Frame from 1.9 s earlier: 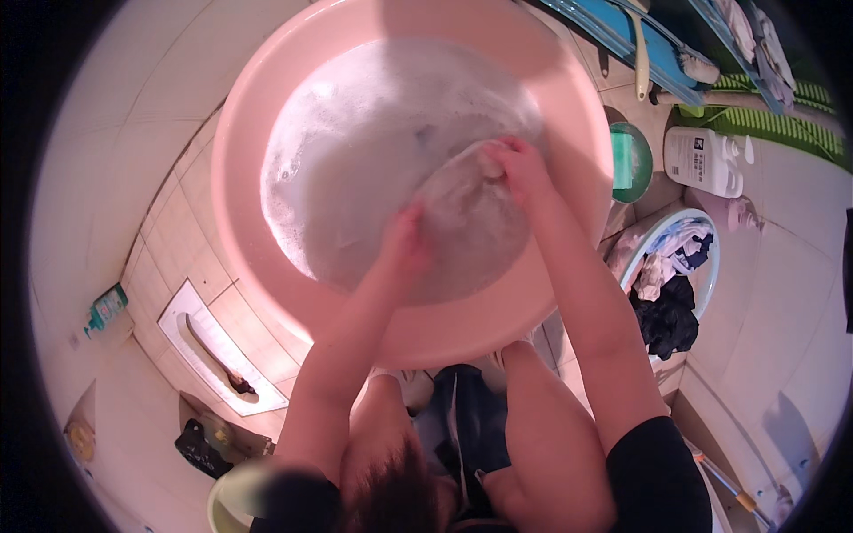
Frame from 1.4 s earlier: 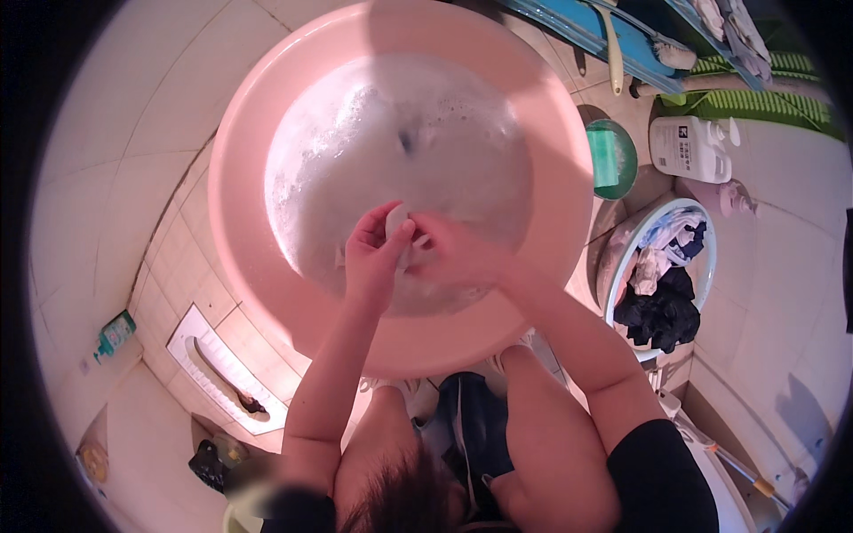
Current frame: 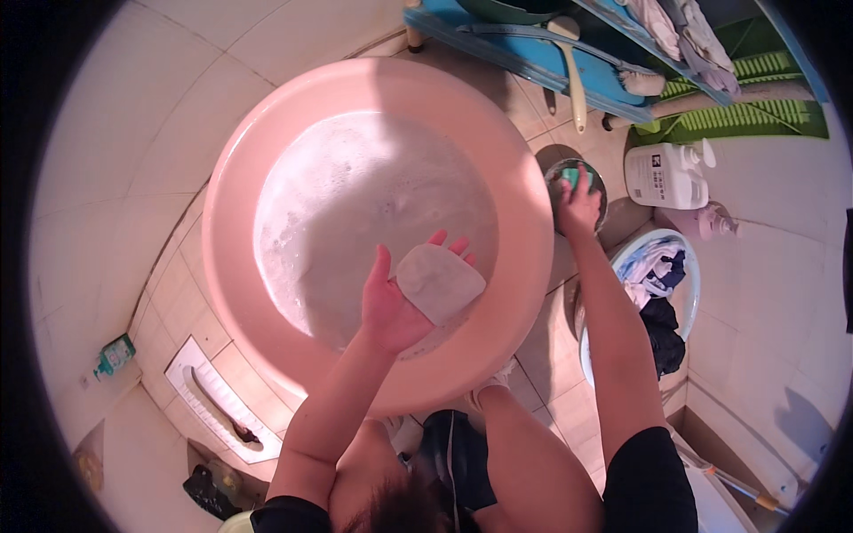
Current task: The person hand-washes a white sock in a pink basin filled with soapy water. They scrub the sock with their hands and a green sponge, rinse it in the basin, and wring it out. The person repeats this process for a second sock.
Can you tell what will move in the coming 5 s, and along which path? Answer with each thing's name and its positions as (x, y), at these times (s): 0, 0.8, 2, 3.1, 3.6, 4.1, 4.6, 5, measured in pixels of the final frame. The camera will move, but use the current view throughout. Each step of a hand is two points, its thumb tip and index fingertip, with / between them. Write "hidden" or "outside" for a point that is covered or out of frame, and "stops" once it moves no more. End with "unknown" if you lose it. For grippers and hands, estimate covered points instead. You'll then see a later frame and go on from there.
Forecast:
white sock: (437, 281) (394, 295) (393, 307) (355, 297) (380, 298) (385, 293) (373, 259) (378, 310)
green soap bar: (573, 180) (394, 264) (326, 337) (341, 277) (409, 223) (421, 251) (346, 302) (563, 200)
left hand: (386, 244)/(445, 233) (341, 266)/(411, 243) (349, 270)/(399, 245) (336, 264)/(373, 246) (332, 275)/(389, 257) (322, 274)/(375, 267) (349, 261)/(385, 240) (358, 270)/(399, 265)
right hand: (564, 183)/(582, 167) (383, 295)/(377, 253) (334, 359)/(298, 332) (338, 307)/(321, 267) (403, 231)/(412, 204) (423, 252)/(407, 222) (331, 334)/(318, 298) (558, 170)/(560, 148)

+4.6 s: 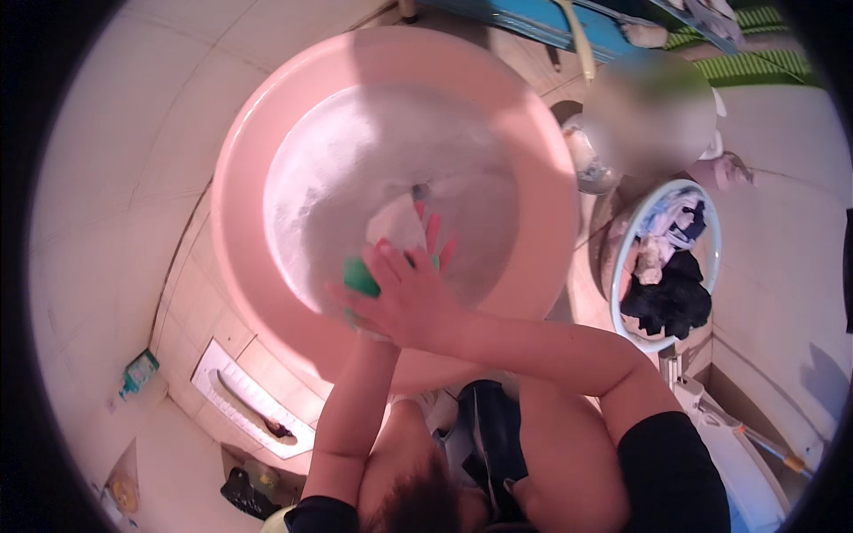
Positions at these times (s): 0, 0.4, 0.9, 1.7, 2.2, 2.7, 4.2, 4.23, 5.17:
white sock: (395, 229) (404, 281) (436, 283) (349, 342) (236, 417) (241, 461) (268, 385) (268, 383) (247, 382)
green soap bar: (371, 276) (586, 149) (602, 167) (626, 195) stops
left hand: (369, 234)/(405, 208) (379, 242)/(422, 233) (384, 247)/(448, 251) (135, 316)/(174, 289) (139, 416)/(205, 419) (198, 335)/(216, 349) (165, 358)/(185, 356) (173, 343)/(198, 349) (173, 359)/(223, 364)
right hand: (358, 312)/(341, 275) (577, 121)/(575, 101) (543, 141)/(541, 120) unknown

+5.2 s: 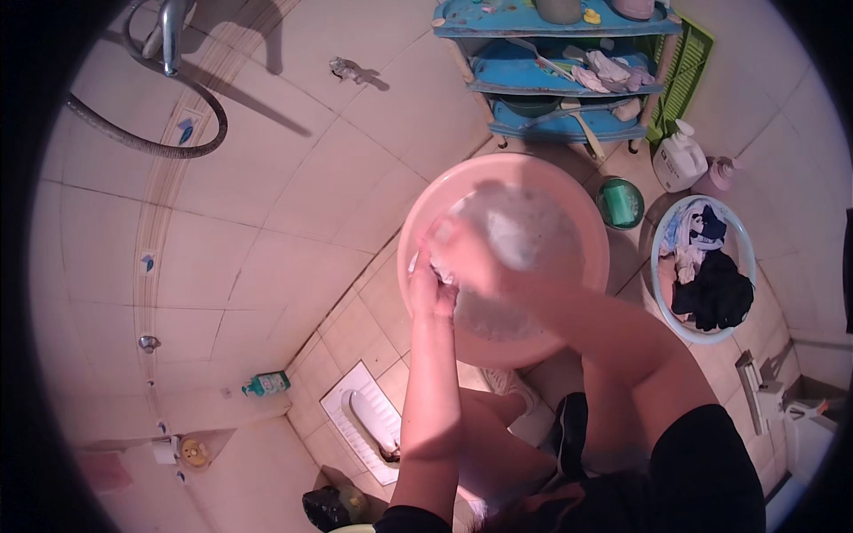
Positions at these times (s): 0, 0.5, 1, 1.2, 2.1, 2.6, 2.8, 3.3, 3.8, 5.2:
white sock: (441, 266) (443, 261) (446, 255) (442, 238) (464, 256) (424, 243) (461, 223) (459, 223) (430, 261) (448, 232)
left hand: (418, 243)/(438, 249) (421, 246)/(439, 248) (414, 240)/(442, 234) (405, 242)/(427, 232) (446, 227)/(459, 230) (395, 249)/(400, 235) (434, 245)/(439, 240) (421, 233)/(430, 231) (428, 249)/(436, 246) (405, 229)/(425, 223)
right hand: (429, 240)/(432, 247) (430, 267)/(433, 269) (461, 198)/(472, 190) (450, 217)/(454, 223) (447, 242)/(467, 246) (449, 231)/(466, 239) (481, 182)/(478, 169) (488, 169)/(482, 161) (431, 280)/(427, 269) (459, 217)/(456, 210)

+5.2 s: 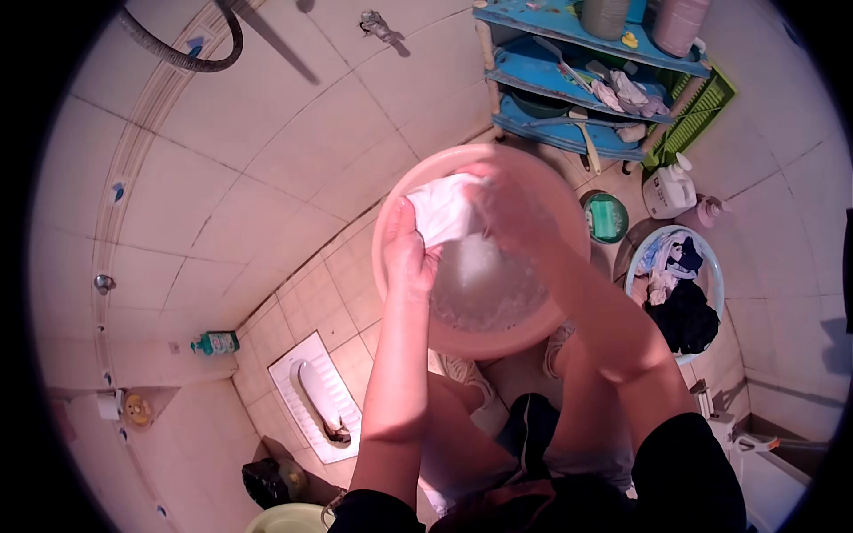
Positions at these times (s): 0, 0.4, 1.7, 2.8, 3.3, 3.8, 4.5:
white sock: (444, 209) (411, 250) (457, 230) (449, 228) (444, 266) (422, 285) (441, 256)
left hand: (399, 198)/(418, 196) (418, 227)/(443, 228) (414, 215)/(441, 208) (401, 214)/(429, 227) (413, 222)/(440, 230) (420, 229)/(442, 229) (420, 216)/(452, 206)
right hand: (461, 195)/(458, 188) (420, 220)/(426, 214) (435, 204)/(449, 216) (422, 230)/(429, 232) (432, 236)/(437, 242) (415, 272)/(422, 266) (439, 214)/(448, 224)

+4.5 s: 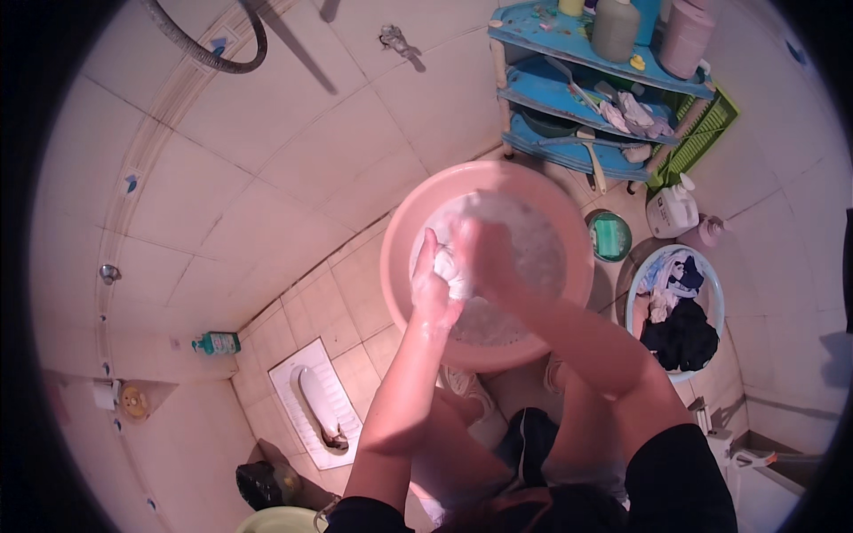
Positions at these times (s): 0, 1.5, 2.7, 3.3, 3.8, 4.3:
white sock: (450, 266) (446, 220) (437, 236) (459, 268) (445, 244) (459, 251)
left hand: (432, 226)/(464, 218) (399, 226)/(415, 222) (393, 214)/(409, 210) (450, 233)/(463, 234) (411, 222)/(445, 210) (432, 222)/(440, 223)
right hand: (451, 225)/(458, 236) (480, 198)/(477, 186) (463, 263)/(465, 260) (436, 259)/(443, 249) (453, 211)/(456, 224) (470, 238)/(465, 226)

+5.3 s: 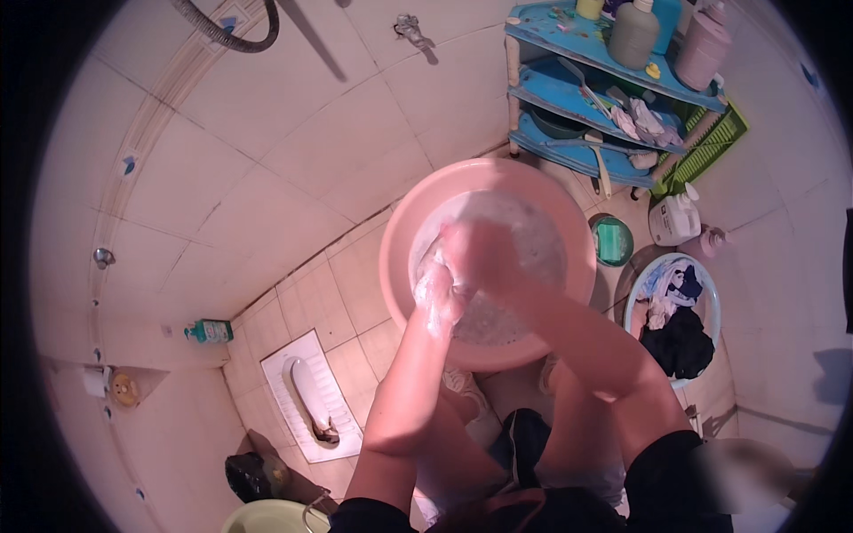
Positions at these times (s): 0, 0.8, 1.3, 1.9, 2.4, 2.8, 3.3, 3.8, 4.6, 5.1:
white sock: (445, 264) (440, 230) (460, 261) (493, 298) (478, 293) (491, 283) (503, 289) (489, 268) (480, 276) hidden
left hand: (438, 239)/(448, 233) (390, 214)/(415, 206) (450, 246)/(466, 239) (471, 298)/(467, 303) (474, 284)/(486, 280) (485, 269)/(499, 266) (484, 286)/(473, 285) (482, 260)/(498, 259) (481, 268)/(489, 270) (483, 258)/(500, 252)
right hand: (442, 240)/(457, 236) (479, 219)/(466, 224) (453, 233)/(461, 238) (509, 282)/(516, 278) (461, 308)/(468, 302) (486, 276)/(491, 290) (518, 268)/(522, 272) (476, 272)/(478, 276) (474, 284)/(479, 280) (481, 264)/(489, 270)

